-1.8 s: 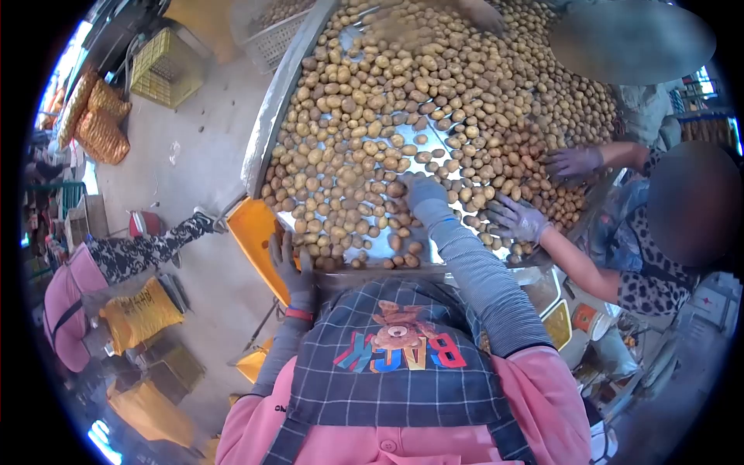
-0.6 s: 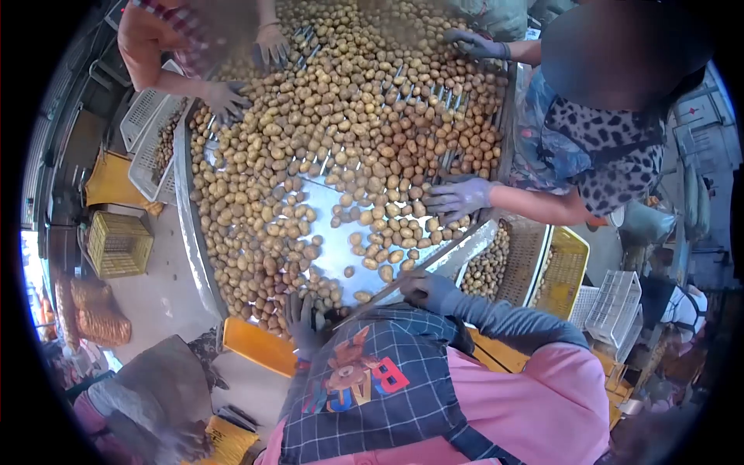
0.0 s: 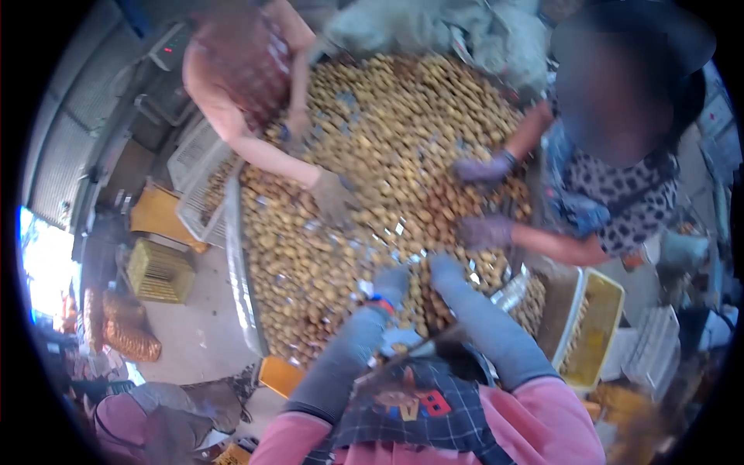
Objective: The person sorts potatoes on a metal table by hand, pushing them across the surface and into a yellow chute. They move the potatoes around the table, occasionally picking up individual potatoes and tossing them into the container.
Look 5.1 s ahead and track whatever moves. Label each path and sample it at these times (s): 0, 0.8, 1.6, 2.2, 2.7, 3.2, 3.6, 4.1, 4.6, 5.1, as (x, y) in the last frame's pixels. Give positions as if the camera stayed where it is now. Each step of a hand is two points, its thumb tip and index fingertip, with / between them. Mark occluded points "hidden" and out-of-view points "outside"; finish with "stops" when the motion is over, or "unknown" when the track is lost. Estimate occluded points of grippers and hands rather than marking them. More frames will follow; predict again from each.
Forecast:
pile of potatoes: (355, 262) (324, 290) (318, 309) (318, 289) (332, 301) (310, 325) (318, 311) (306, 301) (316, 302) (316, 311)
left hand: (403, 274)/(403, 273) (405, 333)/(396, 307) (322, 349)/(306, 336) (265, 285)/(254, 273) (359, 328)/(353, 311) (277, 342)/(271, 333) (338, 338)/(331, 318) (267, 281)/(260, 261) (295, 273)/(288, 259) (321, 350)/(312, 335)
right hand: (434, 279)/(432, 264) (526, 307)/(515, 308) (360, 358)/(343, 329) (347, 341)/(337, 320) (401, 302)/(377, 285) (362, 364)/(333, 355) (343, 325)/(333, 307) (325, 364)/(312, 358) (325, 262)/(324, 263) (349, 303)/(344, 298)

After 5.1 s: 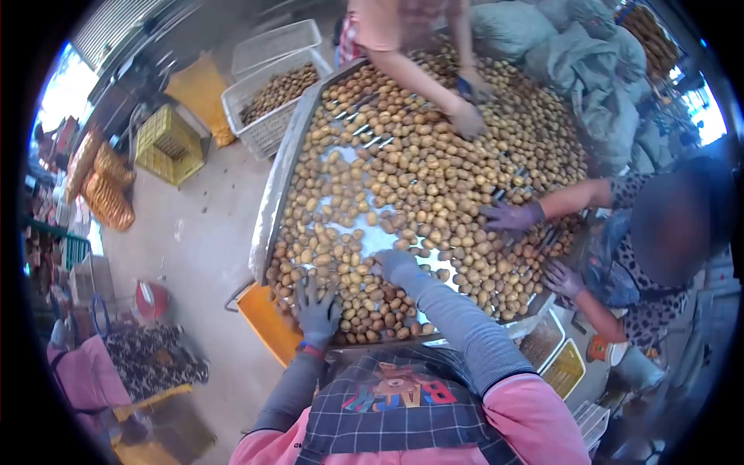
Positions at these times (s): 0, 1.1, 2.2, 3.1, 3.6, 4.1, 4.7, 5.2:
pile of potatoes: (349, 262) (352, 273) (357, 277) (363, 279) (371, 259) (364, 279) (327, 290) (363, 280)
left hand: (336, 304)/(334, 284) (320, 332)/(321, 317) (331, 329)/(318, 311) (331, 330)/(320, 312) (390, 273)/(391, 265) (383, 335)/(396, 320) (294, 277)/(282, 262) (347, 340)/(348, 321)
right hand: (384, 269)/(379, 261) (391, 326)/(376, 307) (430, 229)/(430, 219) (415, 310)/(412, 302) (520, 363)/(521, 358) (513, 352)/(521, 337) (369, 337)/(353, 296) (417, 287)/(410, 257)

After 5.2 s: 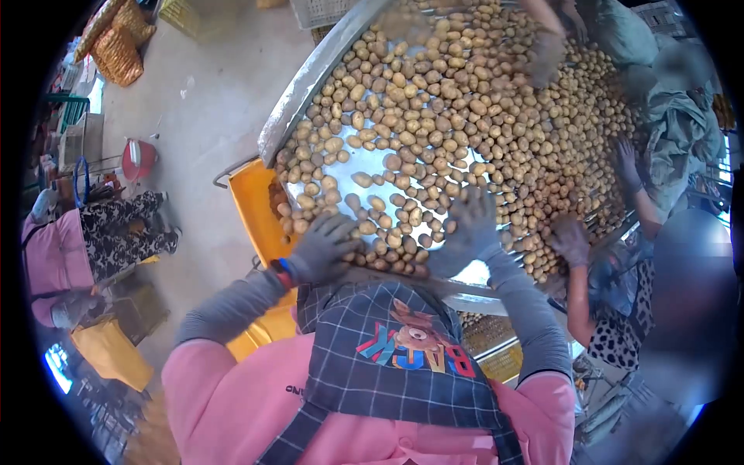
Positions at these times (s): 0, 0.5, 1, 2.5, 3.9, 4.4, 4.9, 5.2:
pile of potatoes: (389, 198) (402, 164) (380, 197) (380, 203) (405, 216) (369, 190) (399, 203) (379, 184)
left hand: (349, 260)/(358, 240) (443, 105)/(441, 70) (352, 250)/(370, 230) (331, 131)/(336, 101) (369, 219)/(383, 193) (324, 151)/(312, 120) (346, 256)/(355, 224) (365, 121)/(360, 89)
right hand: (443, 228)/(450, 193) (454, 119)/(451, 106) (450, 260)/(457, 226) (410, 267)/(410, 226) (471, 274)/(485, 240) (343, 260)/(329, 251) (469, 247)/(480, 215) (369, 248)/(360, 226)

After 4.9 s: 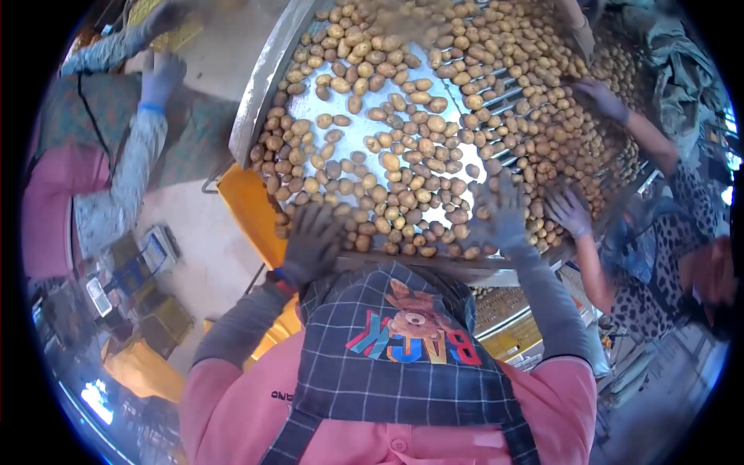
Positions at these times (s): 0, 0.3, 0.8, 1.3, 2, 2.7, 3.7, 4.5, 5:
pile of potatoes: (384, 180) (357, 164) (353, 166) (355, 181) (374, 205) (375, 191) (373, 168) (393, 177) (338, 151)
left hand: (336, 243)/(340, 210) (331, 101)/(319, 69) (419, 227)/(429, 196) (311, 177)/(299, 160) (477, 250)/(477, 243) (317, 192)/(315, 176) (387, 242)/(390, 205) (342, 230)/(354, 203) (404, 142)/(395, 108)
right hand: (468, 218)/(475, 182) (360, 232)/(346, 210) (492, 164)/(502, 140) (469, 225)/(476, 202) (564, 307)/(568, 294) (504, 284)/(505, 278) (408, 250)/(413, 219) (483, 239)/(499, 197) (420, 184)/(417, 156)

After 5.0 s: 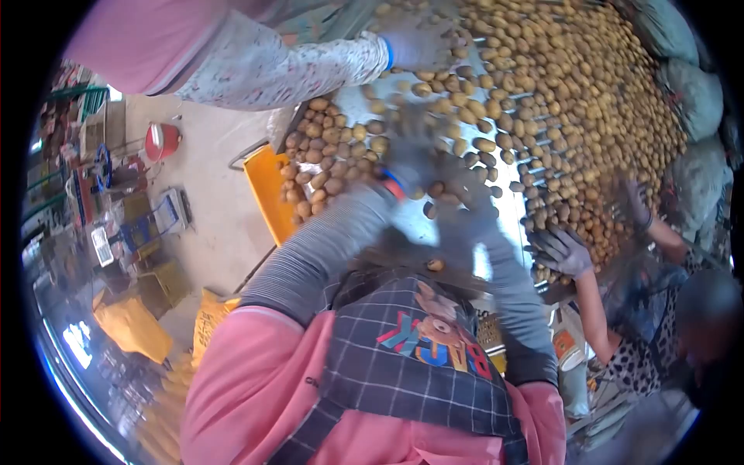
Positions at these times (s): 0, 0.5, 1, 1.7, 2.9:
pile of potatoes: (372, 157) (371, 198) (393, 195) (397, 203) (392, 180)
left hand: (439, 160)/(436, 123) (326, 245)/(329, 220) (339, 226)/(325, 199) (415, 266)/(437, 258) (350, 205)/(357, 184)
right hand: (449, 207)/(451, 179) (456, 229)/(459, 202) (512, 128)/(535, 111) (499, 298)/(527, 268) (466, 240)/(485, 211)

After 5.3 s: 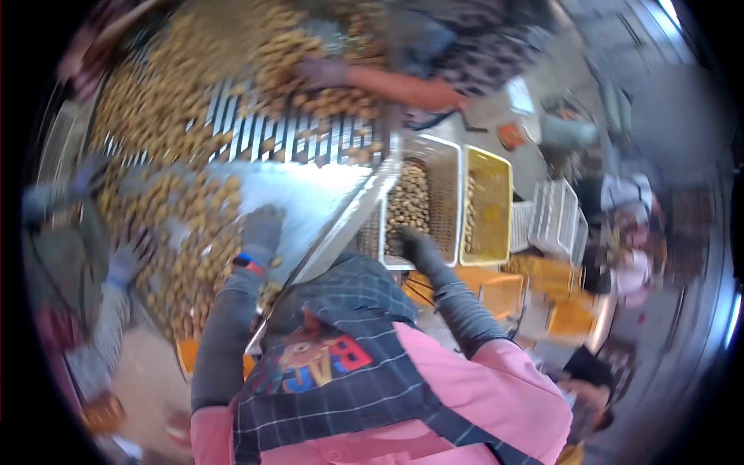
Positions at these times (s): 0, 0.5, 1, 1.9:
pile of potatoes: (192, 244) (198, 263) (204, 281) (196, 262)
left hand: (281, 224)/(282, 211) (280, 294)/(273, 269) (240, 340)/(214, 339) (242, 321)/(218, 314)
right hand: (406, 235)/(396, 233) (436, 226)/(440, 213) (265, 287)/(254, 277) (239, 91)/(253, 73)

